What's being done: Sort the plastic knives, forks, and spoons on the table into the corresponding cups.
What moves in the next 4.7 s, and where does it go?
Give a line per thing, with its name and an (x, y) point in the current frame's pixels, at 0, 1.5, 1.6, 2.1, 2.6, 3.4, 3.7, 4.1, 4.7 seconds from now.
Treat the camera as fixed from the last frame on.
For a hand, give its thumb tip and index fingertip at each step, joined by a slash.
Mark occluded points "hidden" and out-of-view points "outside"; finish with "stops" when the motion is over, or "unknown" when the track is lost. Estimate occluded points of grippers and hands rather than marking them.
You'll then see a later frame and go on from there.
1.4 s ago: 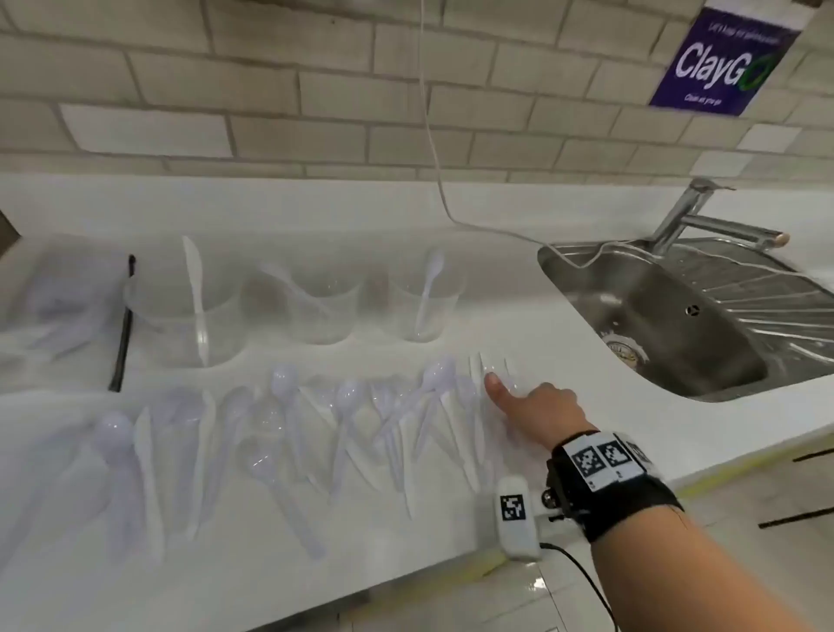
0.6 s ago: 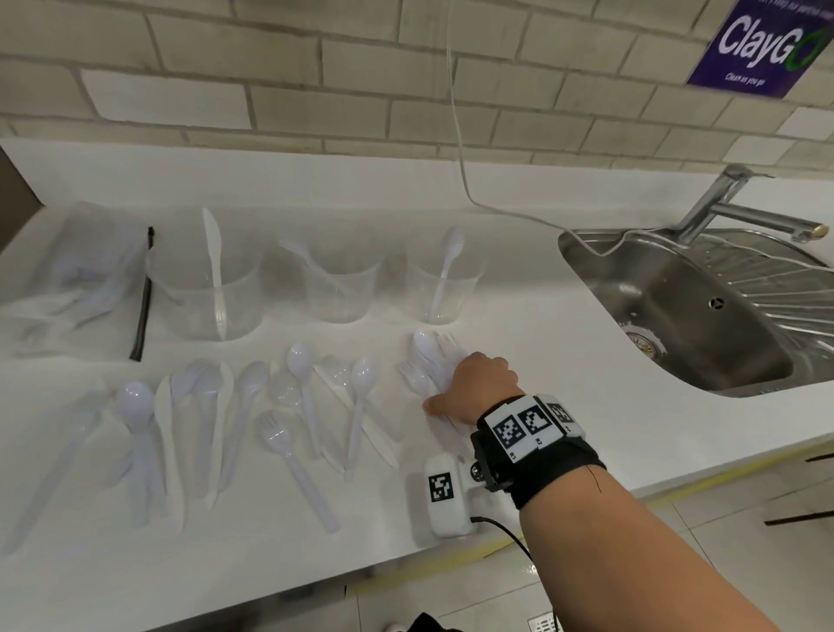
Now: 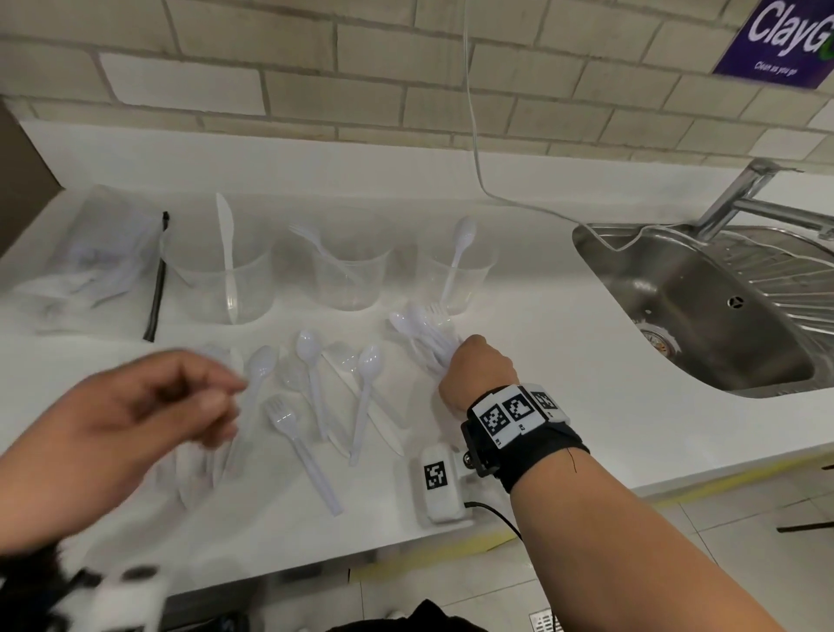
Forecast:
bunch of mixed plastic cutlery: hidden (458, 263) (476, 223) (390, 246) (361, 276) (284, 285) (279, 284) (275, 278) (291, 290)

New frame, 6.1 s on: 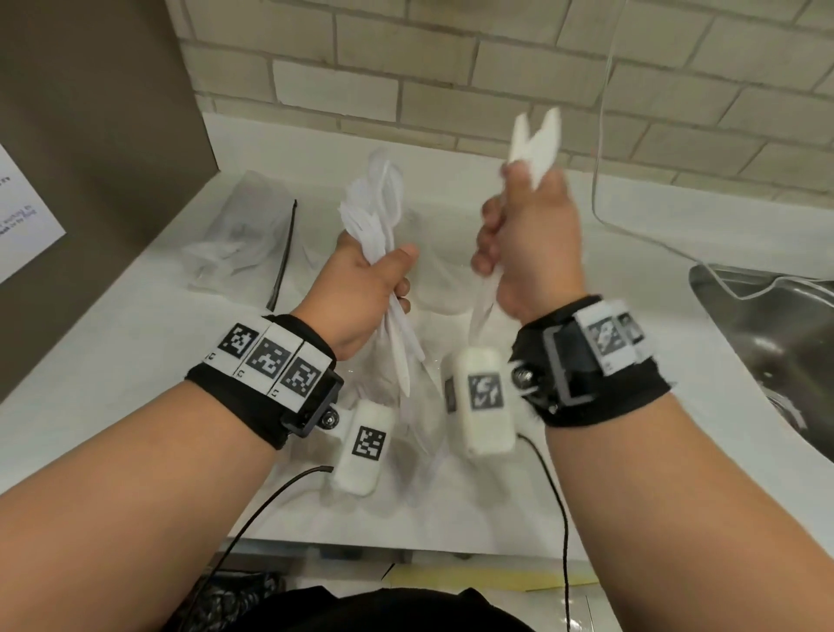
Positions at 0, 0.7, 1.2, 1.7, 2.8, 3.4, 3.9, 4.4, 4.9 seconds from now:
bunch of mixed plastic cutlery: (380, 261) (379, 273) (373, 264) (381, 268) (400, 269) (395, 272) (257, 227) (264, 233) (335, 234)
bunch of white plastic knives: (517, 202) (420, 211) (422, 207) (419, 211) (479, 141) (553, 91) (406, 106) (357, 209) (354, 213)
left hand: (410, 246)/(394, 234) (420, 260)/(377, 236) (409, 241)/(373, 218) (417, 262)/(384, 224) (420, 272)/(399, 229) (410, 267)/(396, 246) (271, 207)/(251, 196) (281, 220)/(266, 196) (358, 223)/(356, 206)
right hand: (521, 166)/(506, 173) (401, 223)/(394, 213) (402, 237)/(391, 218) (405, 243)/(405, 240) (448, 169)/(449, 168) (537, 67)/(534, 57) (392, 89)/(394, 69) (327, 182)/(344, 163) (362, 164)/(370, 191)

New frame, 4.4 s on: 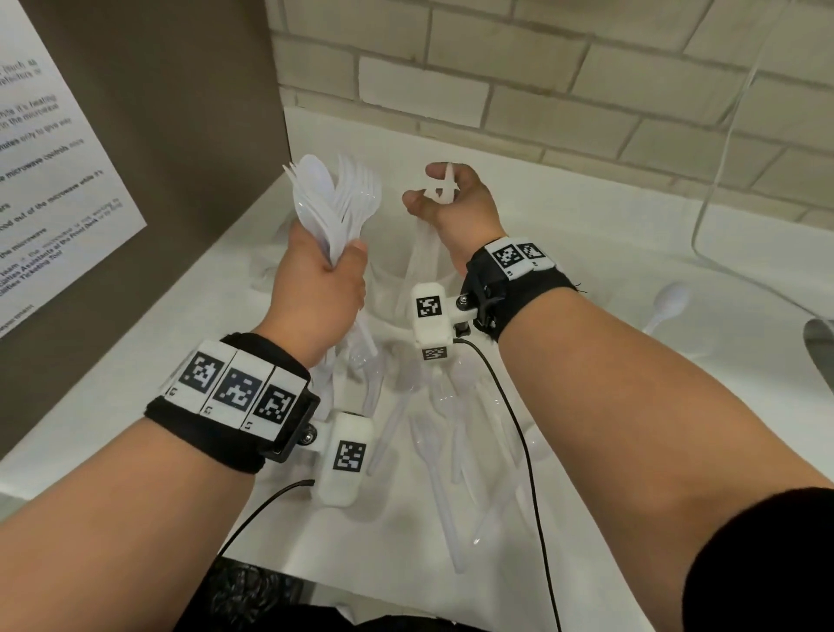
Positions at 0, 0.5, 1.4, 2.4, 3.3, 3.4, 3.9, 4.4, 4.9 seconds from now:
bunch of mixed plastic cutlery: (336, 250) (412, 260) (467, 296) (467, 295) (481, 299) (482, 299) (465, 296) (440, 288) (445, 287)
bunch of white plastic knives: (434, 228) (427, 235) (415, 247) stops
bunch of plastic forks: hidden hidden (541, 260) (614, 202) (526, 232) (538, 233) (706, 168) (582, 193) (543, 271)
left hand: (356, 238)/(344, 211) (439, 251)/(438, 231) (502, 293)/(507, 272) (497, 285)/(483, 269) (510, 311)/(483, 276) (520, 317)/(486, 283) (494, 287)/(478, 291) (463, 275)/(453, 293) (469, 275)/(457, 287)
right hand: (405, 195)/(425, 175) (455, 189)/(455, 216) (491, 256)/(503, 255) (569, 189)/(582, 173) (488, 240)/(505, 242) (510, 237)/(515, 247) (696, 140)/(704, 121) (577, 190)/(580, 165) (551, 195)/(556, 200)

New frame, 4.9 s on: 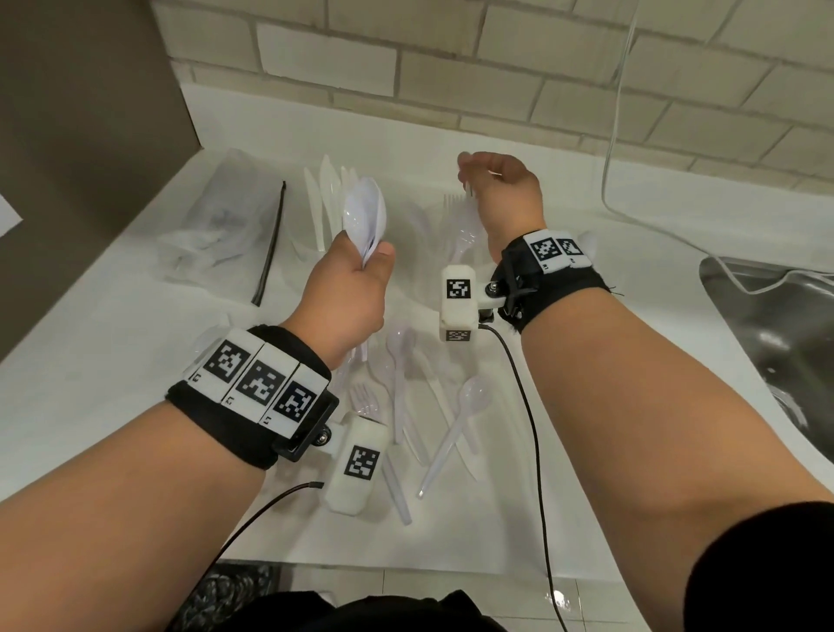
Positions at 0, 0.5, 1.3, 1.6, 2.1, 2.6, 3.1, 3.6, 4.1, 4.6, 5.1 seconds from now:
bunch of mixed plastic cutlery: (364, 254) (402, 254) (650, 186) (579, 248) (562, 282) stops
bunch of plastic forks: (463, 232) (467, 245) (481, 281) stops
bunch of mixed plastic cutlery: (417, 410) (417, 410) (417, 410) (417, 410) (417, 410) (407, 406) (402, 378) (395, 369) (397, 369) (399, 363) (435, 301)
left hand: (385, 239)/(378, 254) (426, 242)/(428, 253) (426, 297)/(432, 276) (342, 322)/(352, 305) (338, 397)/(340, 358) (396, 440)/(357, 358) (392, 390)/(397, 388) (367, 367)/(375, 348) (369, 364)/(375, 338) (362, 365)/(396, 338) (354, 292)/(365, 302)
right hand: (459, 155)/(467, 161) (453, 175)/(457, 172) (718, 168)/(692, 125) (604, 213)/(596, 199) (469, 460)/(503, 449) (422, 381)/(455, 407) (400, 417)/(426, 393) (410, 393)/(422, 387) (413, 389)/(421, 360) (422, 370)/(423, 369) (422, 323)/(417, 309)

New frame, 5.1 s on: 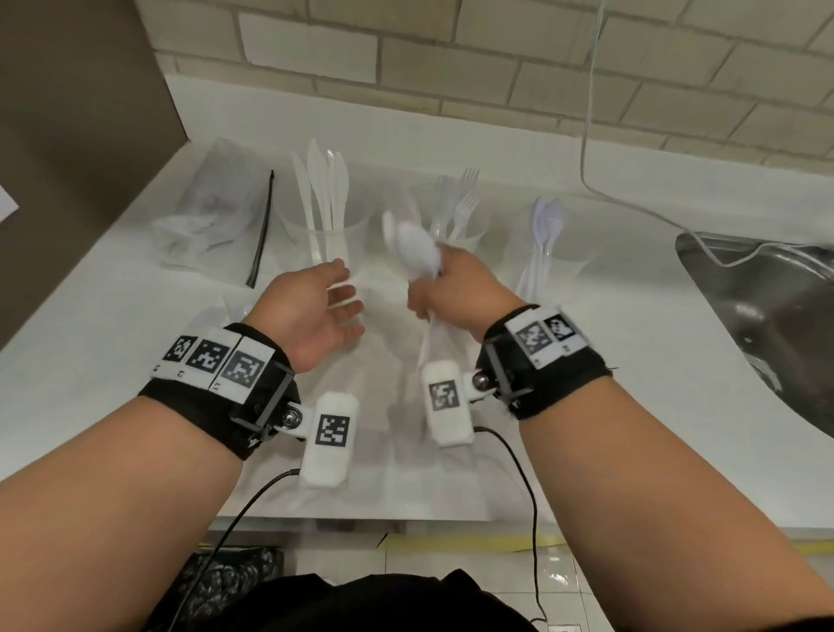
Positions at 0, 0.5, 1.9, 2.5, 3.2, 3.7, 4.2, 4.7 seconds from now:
bunch of mixed plastic cutlery: (422, 274) (440, 195) (371, 253) (344, 267) (356, 273) (355, 277) (291, 272) (293, 275)
pair of white plastic knives: hidden hidden hidden (346, 248) (376, 247) (381, 257) (410, 92) (341, 178)
left hand: (345, 268)/(356, 278) (366, 265)/(411, 327) (415, 252)/(419, 266) (384, 272)/(381, 264) (397, 297)/(384, 268) (410, 278)/(399, 271) (326, 250)/(334, 279) (324, 259)/(337, 279)
right hand: (411, 294)/(406, 282) (396, 193)/(437, 166) (351, 340)/(354, 332) (332, 249)/(363, 231) (371, 232)/(366, 238) (385, 216)/(368, 215) (424, 55)/(409, 45) (350, 144)/(337, 139)

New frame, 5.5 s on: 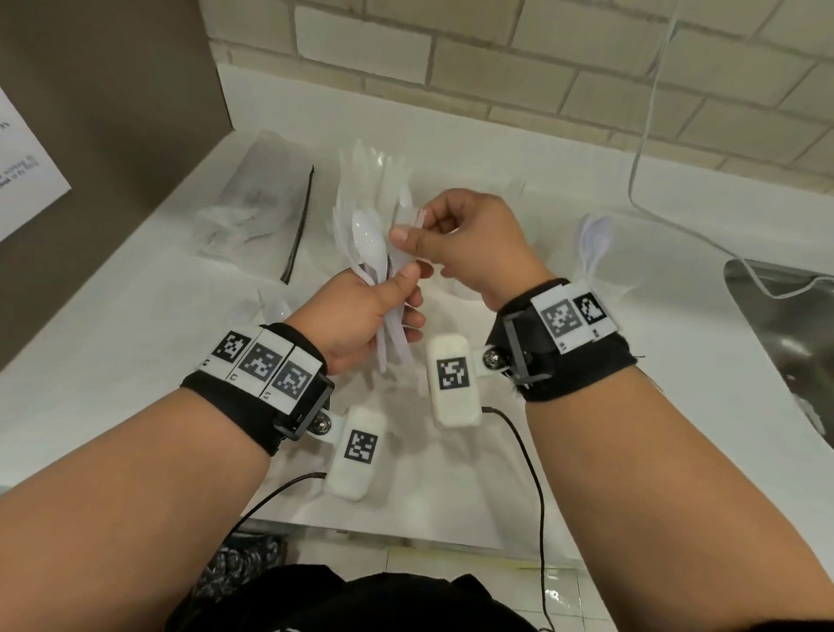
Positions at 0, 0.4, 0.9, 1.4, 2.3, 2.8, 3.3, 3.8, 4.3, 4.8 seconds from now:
bunch of mixed plastic cutlery: (383, 276) (415, 293) (416, 290) (422, 290) (421, 300) (394, 286) (415, 282) (459, 279) (470, 310) (506, 305)
few plastic forks: hidden (484, 224) (509, 234) (489, 252) (579, 150) (518, 194) (497, 232) stops
left hand: (415, 266)/(430, 277) (456, 285)/(453, 303) (443, 266)/(473, 280) (458, 275)/(466, 308) (456, 301)/(455, 324) (417, 278)/(424, 281) (436, 269)/(446, 281) (461, 277)/(476, 290) (508, 294)/(501, 341) (517, 323)/(501, 348)
right hand: (392, 229)/(420, 228) (498, 169)/(510, 180) (527, 184)/(518, 186) (507, 190)/(490, 193) (602, 69)/(604, 74) (536, 152)/(539, 151) (517, 177)/(509, 165) (489, 245)/(481, 257) (482, 260)/(468, 242) (533, 252)/(529, 248)

